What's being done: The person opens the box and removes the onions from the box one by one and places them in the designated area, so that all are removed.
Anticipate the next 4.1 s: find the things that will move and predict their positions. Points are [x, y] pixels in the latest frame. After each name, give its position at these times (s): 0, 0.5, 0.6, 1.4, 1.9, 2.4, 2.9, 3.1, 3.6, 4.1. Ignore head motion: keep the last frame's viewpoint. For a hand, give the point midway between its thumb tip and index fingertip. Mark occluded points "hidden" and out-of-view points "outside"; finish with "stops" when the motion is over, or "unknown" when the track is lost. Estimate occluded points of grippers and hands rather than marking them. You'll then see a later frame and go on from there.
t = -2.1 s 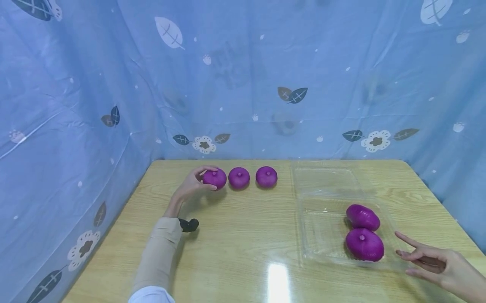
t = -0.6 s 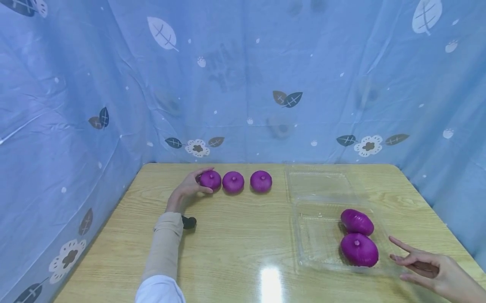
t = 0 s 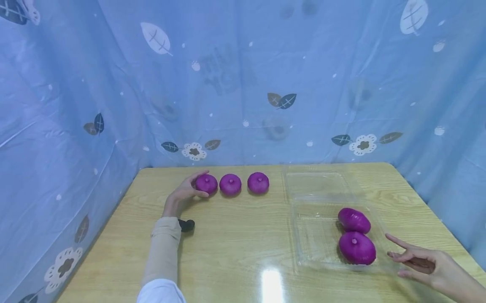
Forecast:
left hand: [208, 184] [208, 183] [207, 182] [204, 180] [203, 180] [201, 185] [199, 184] [195, 179] [244, 192] [308, 222]

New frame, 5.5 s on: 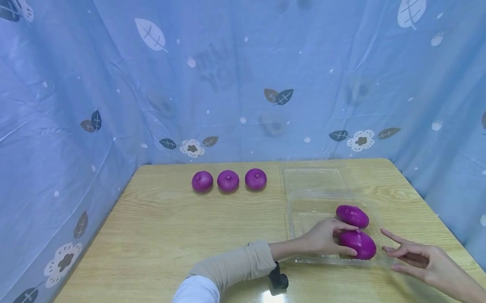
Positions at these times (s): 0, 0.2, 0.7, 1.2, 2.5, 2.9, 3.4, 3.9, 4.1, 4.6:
purple onion: [358, 245] [356, 245] [345, 243] [334, 236] [312, 234] [285, 227] [248, 228] [249, 217] [253, 210] [257, 204]
left hand: [361, 244] [362, 245] [357, 247] [349, 244] [325, 240] [299, 231] [260, 230] [258, 221] [262, 214] [265, 204]

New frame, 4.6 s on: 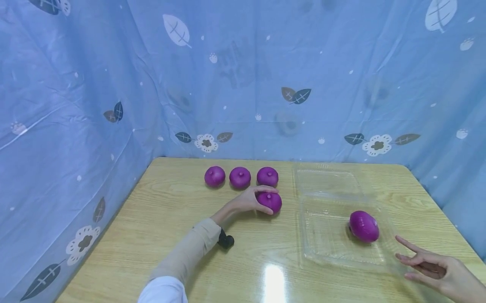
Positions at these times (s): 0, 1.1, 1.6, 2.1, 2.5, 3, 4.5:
purple onion: [364, 226] [364, 226] [364, 226] [364, 226] [364, 226] [364, 226] [365, 245]
left hand: [277, 203] [274, 206] [275, 203] [273, 201] [274, 192] [296, 202] [368, 241]

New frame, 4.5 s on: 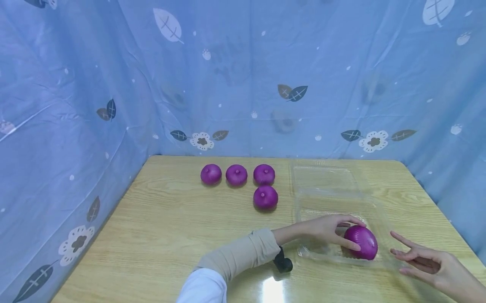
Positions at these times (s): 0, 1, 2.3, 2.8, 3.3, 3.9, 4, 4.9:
purple onion: [361, 242] [345, 233] [349, 239] [347, 231] [334, 221] [290, 211] [282, 211] [228, 204]
left hand: [364, 238] [351, 237] [360, 242] [360, 231] [348, 223] [303, 213] [295, 212] [236, 206]

